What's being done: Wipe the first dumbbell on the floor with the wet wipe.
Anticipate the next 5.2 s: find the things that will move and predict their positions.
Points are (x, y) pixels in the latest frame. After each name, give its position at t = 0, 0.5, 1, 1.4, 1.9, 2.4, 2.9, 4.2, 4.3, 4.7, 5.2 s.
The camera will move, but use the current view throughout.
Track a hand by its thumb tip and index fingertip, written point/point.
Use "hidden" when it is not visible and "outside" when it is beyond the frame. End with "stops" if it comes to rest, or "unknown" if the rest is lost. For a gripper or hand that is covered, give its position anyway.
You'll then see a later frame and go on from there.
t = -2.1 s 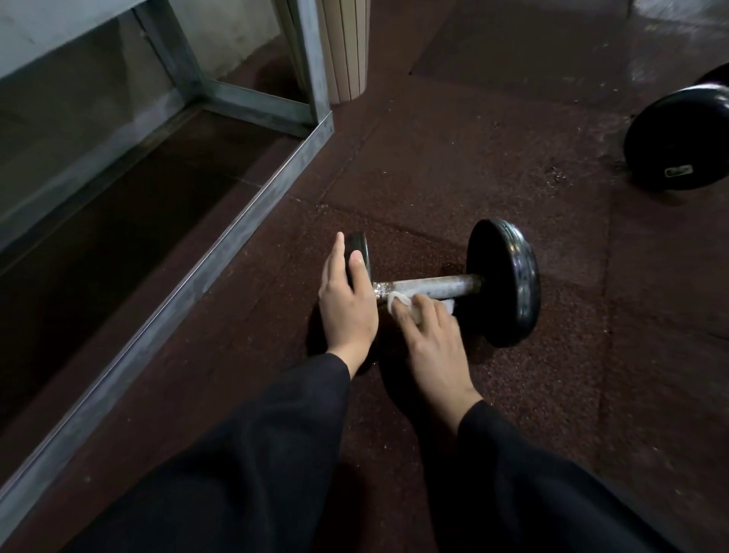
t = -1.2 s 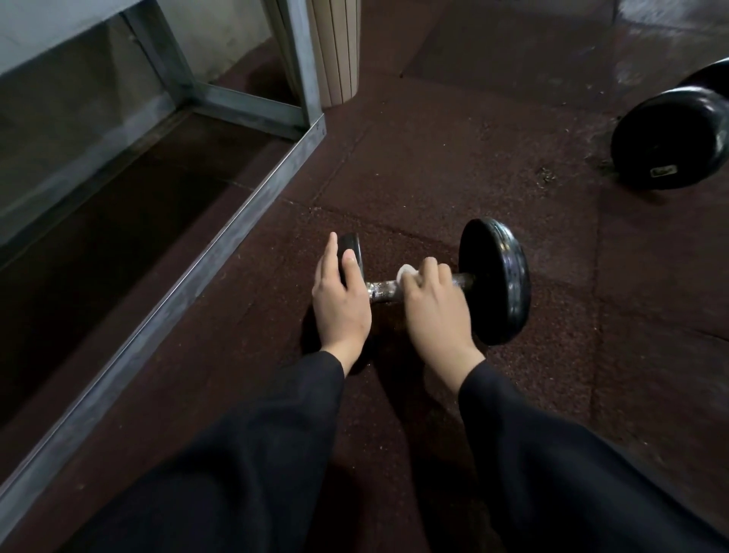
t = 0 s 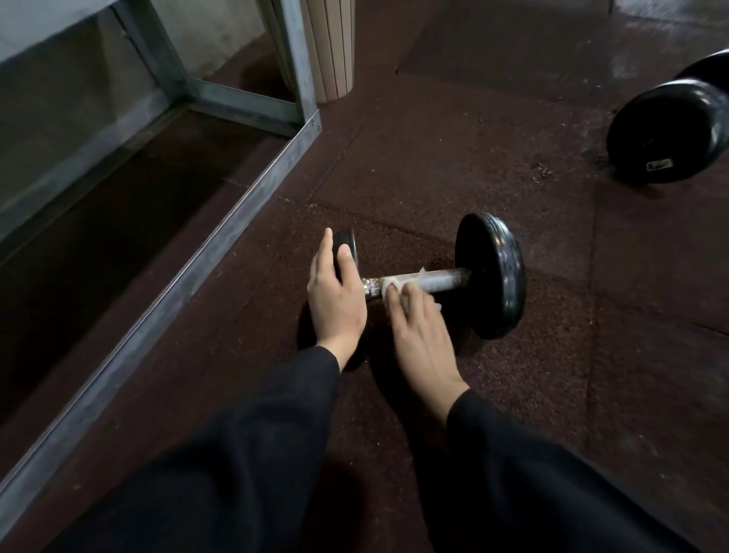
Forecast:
white wet wipe: (403, 284) (390, 296) (417, 293) (427, 267) (447, 271) (458, 265) (461, 264) (454, 286) (451, 285) (453, 284) (418, 298)
right hand: (406, 316)/(401, 282) (397, 325)/(393, 293) (426, 327)/(424, 295) (438, 295)/(446, 280) (446, 306)/(465, 274) (451, 281)/(472, 251) (454, 285)/(476, 251) (456, 309)/(471, 270) (457, 308)/(470, 265) (460, 306)/(468, 265) (425, 293)/(437, 294)

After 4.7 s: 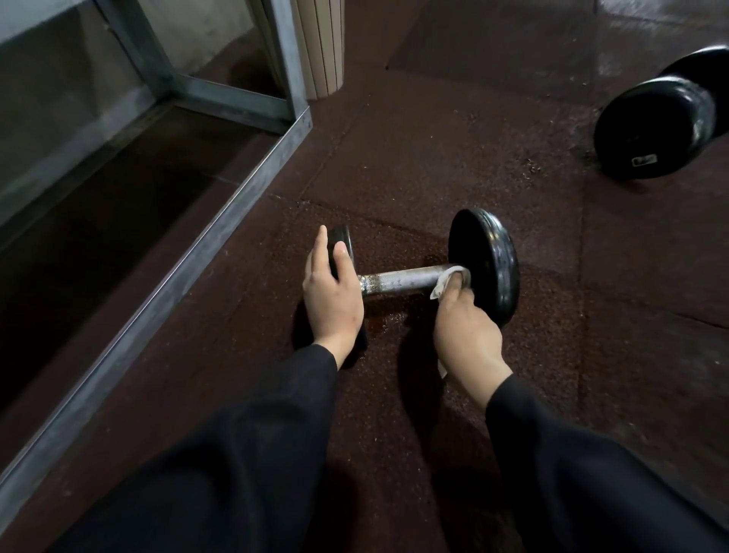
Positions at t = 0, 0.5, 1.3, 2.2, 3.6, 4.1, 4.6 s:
white wet wipe: (448, 279) (414, 293) (389, 273) hidden (368, 264) (373, 278) (370, 252)
left hand: (335, 243)/(321, 224) (335, 242)/(321, 222) (364, 240)/(330, 211) (343, 215)/(323, 198) (349, 221)/(323, 201) stops
right hand: (455, 301)/(462, 260) (420, 288)/(432, 289) (394, 260)/(396, 255) (366, 246)/(354, 236) (361, 291)/(361, 276) (370, 289)/(371, 289) (384, 270)/(378, 266)

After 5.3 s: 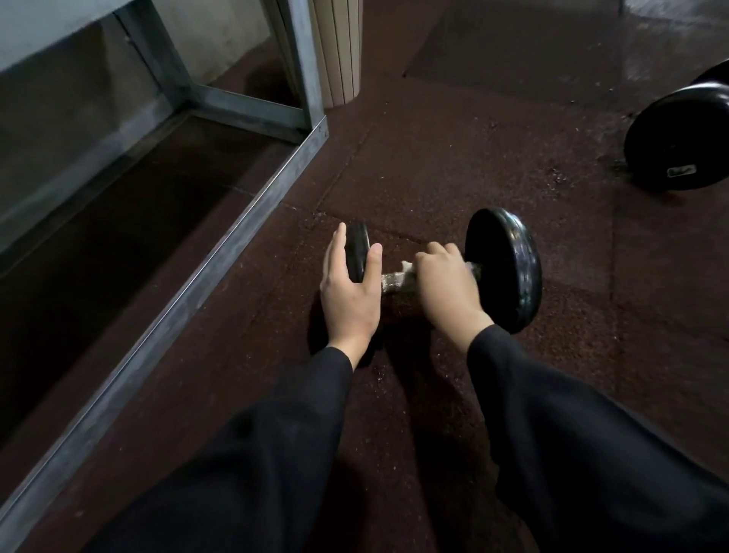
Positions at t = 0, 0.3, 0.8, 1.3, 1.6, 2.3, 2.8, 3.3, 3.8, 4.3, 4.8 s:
white wet wipe: (407, 275) (436, 262) (397, 265) (429, 271) (420, 280) (446, 272) (442, 260) (457, 256) (455, 254) (455, 254) hidden
right hand: (420, 258)/(420, 259) (398, 268)/(386, 260) (412, 278)/(402, 270) (427, 313)/(417, 275) (410, 327)/(396, 287) (432, 299)/(428, 274) (455, 273)/(451, 253) (466, 274)/(468, 249) (462, 271)/(458, 264) (463, 270)/(459, 266) (457, 256)/(456, 253)

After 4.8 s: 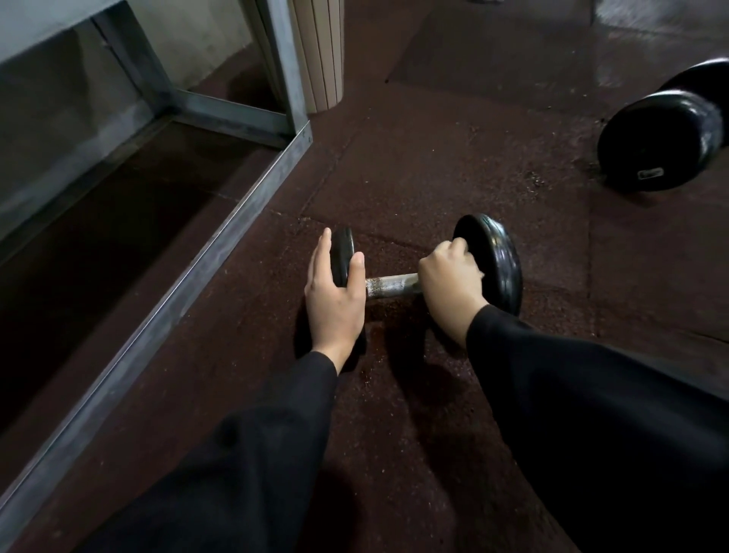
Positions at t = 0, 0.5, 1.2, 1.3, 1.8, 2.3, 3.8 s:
white wet wipe: hidden hidden (458, 257) (447, 263) (369, 283) (360, 258) (382, 286)
right hand: (440, 259)/(440, 255) (440, 263)/(445, 261) (460, 286)/(456, 285) (452, 290)/(448, 289) (381, 299)/(377, 294) (367, 277)/(362, 273) (379, 310)/(378, 308)

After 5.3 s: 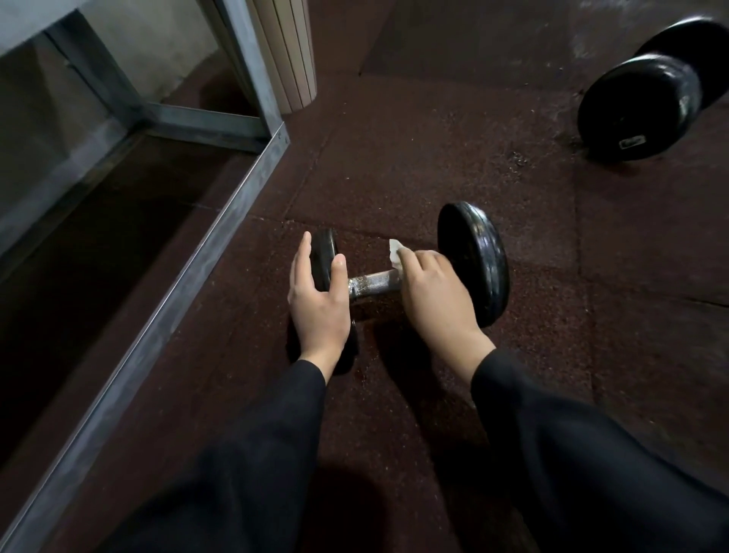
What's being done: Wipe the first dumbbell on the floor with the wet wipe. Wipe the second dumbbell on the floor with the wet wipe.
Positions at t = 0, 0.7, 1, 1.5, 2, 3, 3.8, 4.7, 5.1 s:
white wet wipe: (396, 254) (412, 254) (427, 250) (428, 244) (406, 230) hidden hidden hidden outside
left hand: (338, 256)/(309, 229) (338, 256)/(308, 228) (338, 257)/(309, 230) (340, 255)/(308, 229) (349, 243)/(305, 216) unknown
right hand: (412, 285)/(404, 259) (422, 284)/(418, 271) (441, 265)/(432, 253) (439, 262)/(432, 254) (430, 286)/(430, 277) unknown

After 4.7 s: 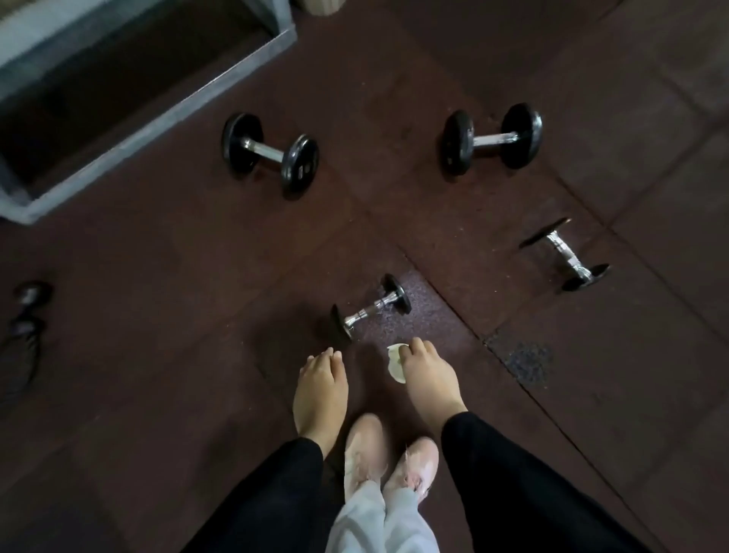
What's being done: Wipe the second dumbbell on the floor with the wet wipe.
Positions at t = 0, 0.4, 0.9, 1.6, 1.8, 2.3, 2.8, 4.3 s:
white wet wipe: (396, 361) (370, 358) (351, 312) (353, 311) (350, 312) stops
left hand: (333, 354)/(330, 347) (337, 359)/(331, 350) (345, 316)/(331, 304) (342, 319)/(331, 303) (340, 317)/(329, 302) (335, 313)/(328, 299) stops
right hand: (408, 355)/(401, 345) (381, 356)/(373, 342) (356, 317)/(353, 310) (356, 327)/(353, 317) (356, 313)/(351, 306) (355, 312)/(349, 306) (354, 316)/(347, 310) (352, 317)/(352, 324)

